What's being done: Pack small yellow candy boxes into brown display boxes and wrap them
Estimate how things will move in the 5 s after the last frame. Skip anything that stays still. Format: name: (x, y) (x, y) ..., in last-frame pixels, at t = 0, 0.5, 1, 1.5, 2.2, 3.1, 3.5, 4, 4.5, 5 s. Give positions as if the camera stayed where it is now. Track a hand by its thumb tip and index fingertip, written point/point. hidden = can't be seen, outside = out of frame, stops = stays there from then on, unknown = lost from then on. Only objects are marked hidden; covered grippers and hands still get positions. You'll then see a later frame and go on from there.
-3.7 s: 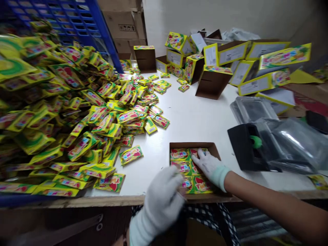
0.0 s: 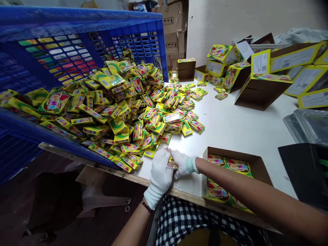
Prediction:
stack of yellow candy boxes: (172, 163) (208, 158) (223, 189) (217, 189) (224, 188) stops
yellow candy box: hidden hidden hidden hidden (218, 144) (216, 153) (220, 149) (226, 155) (215, 155) (214, 156)
yellow candy box: hidden hidden hidden hidden hidden (188, 118) (188, 118) (188, 118) (195, 125) (203, 133)
left hand: (171, 163)/(169, 149) (163, 154)/(172, 143) (210, 175)/(206, 161) (188, 141)/(189, 129) (204, 139)/(207, 139) (204, 154)/(213, 146) (208, 144)/(211, 132) (204, 132)/(207, 129) (184, 123)/(185, 118) (201, 129)/(194, 122)
right hand: (174, 180)/(165, 154) (218, 170)/(201, 145) (219, 176)/(220, 186) (215, 182)/(212, 185) (220, 149)/(216, 140) (218, 167)/(215, 168) (226, 143)/(223, 126) (238, 153)/(233, 147) (224, 157)/(221, 154) (219, 157)/(211, 155)

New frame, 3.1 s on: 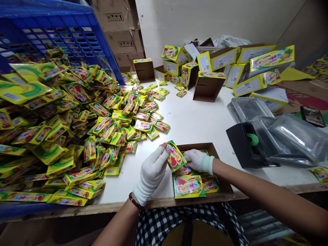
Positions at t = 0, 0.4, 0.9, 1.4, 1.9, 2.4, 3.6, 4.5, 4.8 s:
yellow candy box: (175, 156) (177, 151) (186, 154) (180, 155) (178, 157) hidden hidden hidden hidden
yellow candy box: (143, 126) (143, 126) (143, 126) (151, 132) (160, 139) (185, 159) (183, 168) stops
yellow candy box: hidden hidden hidden hidden hidden hidden (185, 137) (178, 155) (180, 154)
yellow candy box: hidden hidden hidden hidden hidden hidden hidden (136, 133) (166, 140)
left hand: (166, 160)/(171, 150) (165, 149)/(166, 137) (164, 137)/(167, 132) (147, 130)/(148, 124) (158, 136)/(154, 129) (160, 134)/(156, 124) (180, 149)/(180, 144) (130, 137)/(127, 134) (163, 145)/(162, 142)
right hand: (184, 166)/(182, 166) (180, 145)/(178, 128) (194, 150)/(191, 145) (187, 155)/(185, 152) (182, 156)/(176, 156) (193, 154)/(189, 144) (190, 142)/(184, 137) (186, 157)/(182, 156) (186, 148)/(182, 141)

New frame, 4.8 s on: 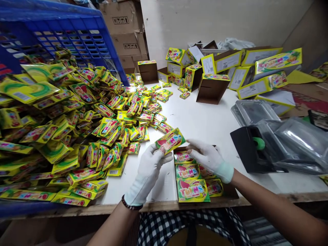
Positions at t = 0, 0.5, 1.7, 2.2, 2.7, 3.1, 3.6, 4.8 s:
yellow candy box: (170, 141) (187, 168) (188, 170) (188, 170) (188, 170) (188, 170) hidden hidden
yellow candy box: hidden hidden hidden (145, 132) (149, 131) (184, 145) (186, 169) (186, 170)
yellow candy box: hidden hidden hidden hidden (158, 144) (158, 144) (158, 144) (183, 153)
left hand: (167, 147)/(165, 144) (138, 150)/(140, 145) (178, 153)/(178, 148) (146, 139)/(144, 134) (144, 136)/(139, 130) (169, 144)/(169, 138) (182, 177)/(184, 172) (176, 150)/(177, 142)
right hand: (190, 150)/(186, 143) (196, 164)/(192, 158) (197, 150)/(194, 140) (190, 152)/(189, 152) (187, 152)/(183, 153) (192, 153)/(184, 146) (196, 174)/(189, 162) (182, 151)/(178, 148)

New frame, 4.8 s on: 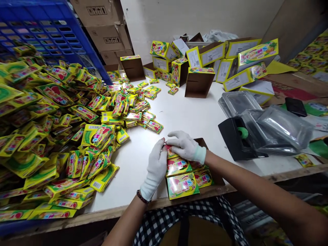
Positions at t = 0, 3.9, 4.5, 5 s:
stack of yellow candy boxes: hidden (135, 144) (135, 177) (122, 153)
left hand: (164, 148)/(165, 140) (130, 153)/(127, 143) (78, 172)/(76, 152) (114, 164)/(120, 155)
right hand: (171, 148)/(167, 145) (137, 146)/(138, 145) (143, 176)/(136, 171) (122, 142)/(120, 148)

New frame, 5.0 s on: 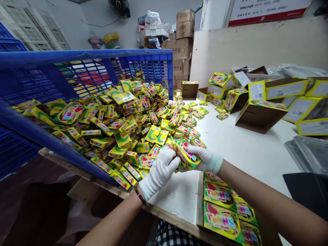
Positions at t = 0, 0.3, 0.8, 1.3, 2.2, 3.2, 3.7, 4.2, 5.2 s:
stack of yellow candy boxes: (184, 156) (188, 152) (187, 149) (196, 141) (262, 230) (267, 236) stops
yellow candy box: hidden hidden hidden hidden hidden (194, 171) (252, 203) (245, 205) hidden
yellow candy box: hidden hidden hidden hidden hidden hidden (159, 167) (173, 169) (247, 188)
left hand: (172, 162)/(179, 157) (173, 147)/(169, 137) (184, 150)/(181, 143) (191, 153)/(186, 144) (231, 231)/(234, 205) (192, 180)/(199, 159) (164, 174)/(158, 169) (174, 177)/(168, 163) (239, 209)/(230, 180)
right hand: (187, 147)/(180, 151) (188, 160)/(184, 147) (191, 160)/(184, 144) (196, 152)/(192, 140) (250, 225)/(248, 221) (252, 194)/(246, 186) (259, 197)/(252, 193) (242, 203)/(238, 196) (248, 187)/(242, 180)

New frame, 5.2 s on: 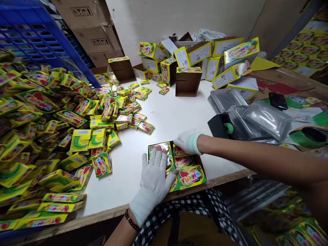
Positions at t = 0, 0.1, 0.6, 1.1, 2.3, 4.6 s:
yellow candy box: (101, 164) (101, 164) (101, 164) hidden (181, 160) hidden
right hand: (181, 150)/(178, 146) (178, 150)/(178, 149) (180, 151)/(175, 149) (181, 158)/(176, 158) (186, 162)/(183, 161) (185, 158)/(180, 156)

